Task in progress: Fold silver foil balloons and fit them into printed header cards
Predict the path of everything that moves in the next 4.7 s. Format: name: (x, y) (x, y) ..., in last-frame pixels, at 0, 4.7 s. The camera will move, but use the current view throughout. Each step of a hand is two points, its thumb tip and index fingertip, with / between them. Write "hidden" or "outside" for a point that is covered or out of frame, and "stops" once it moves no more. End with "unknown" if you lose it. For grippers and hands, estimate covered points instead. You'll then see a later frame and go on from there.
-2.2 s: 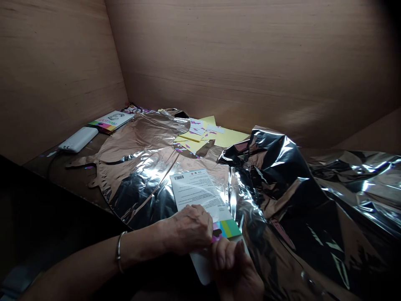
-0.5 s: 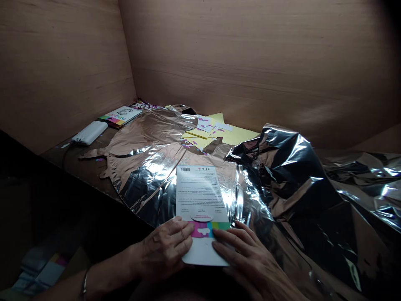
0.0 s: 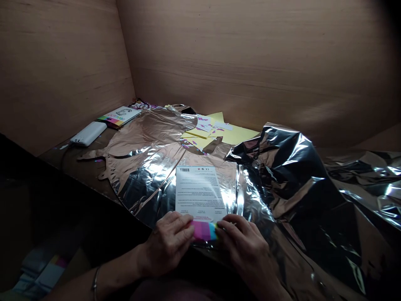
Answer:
left hand: (191, 235)/(197, 232) (170, 123)/(169, 127)
right hand: (227, 228)/(219, 225) (204, 177)/(209, 159)

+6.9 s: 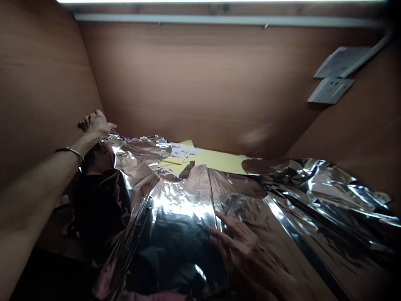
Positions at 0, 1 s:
left hand: (123, 120)/(100, 113) (147, 271)/(161, 230)
right hand: (224, 239)/(210, 230) (228, 273)/(212, 268)

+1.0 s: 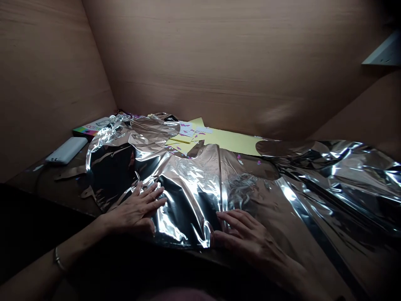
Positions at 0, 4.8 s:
silver foil balloon: (166, 192) (153, 180)
left hand: (155, 231)/(167, 200) (133, 125)/(130, 128)
right hand: (230, 239)/(215, 234) (149, 188)/(145, 173)

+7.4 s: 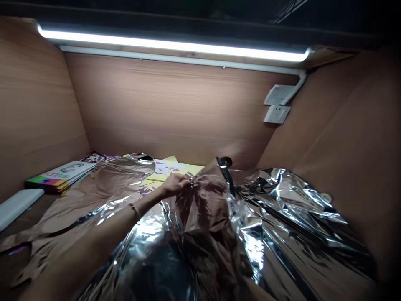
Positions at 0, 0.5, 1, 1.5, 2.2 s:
silver foil balloon: (207, 226) (212, 233) (199, 242) (199, 240) (199, 234)
left hand: (189, 185)/(186, 184) (198, 203)/(195, 199) (175, 212)/(175, 210) (179, 205)/(176, 206) (204, 212)/(200, 199)

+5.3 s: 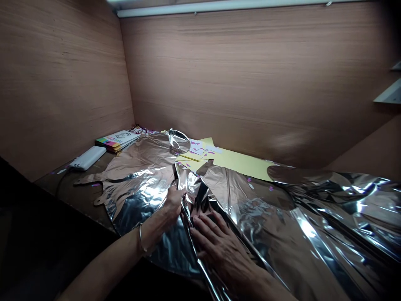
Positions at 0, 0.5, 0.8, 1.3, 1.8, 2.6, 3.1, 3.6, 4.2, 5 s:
silver foil balloon: (204, 226) (208, 222) (205, 217) (205, 222) (197, 226) (196, 205) (195, 204) (194, 203) (198, 205) (195, 207)
right hand: (201, 254)/(189, 233) (199, 253)/(190, 229) (199, 249)/(191, 225) (196, 240)/(188, 219) (202, 238)/(189, 213) (212, 201)/(215, 213) (213, 200)/(215, 211) (215, 204)/(215, 209) (211, 209)/(213, 208) (207, 213)/(197, 205)

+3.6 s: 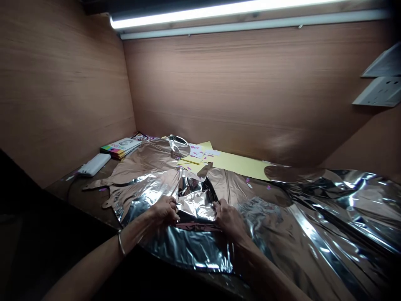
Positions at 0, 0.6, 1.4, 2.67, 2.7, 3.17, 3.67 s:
silver foil balloon: (196, 203) (200, 205) (197, 207) (193, 220) (193, 220) (195, 223) (191, 220)
left hand: (179, 219)/(173, 206) (204, 208)/(203, 196) (201, 215)/(197, 206) (177, 204)/(167, 197) (177, 202)/(164, 192) (208, 242)/(201, 210) (207, 243)/(206, 206)
right hand: (216, 204)/(216, 208) (213, 209)/(215, 208) (209, 213)/(199, 206) (211, 220)/(215, 234) (211, 219)/(216, 233) (211, 217)/(211, 214) (186, 218)/(185, 197)

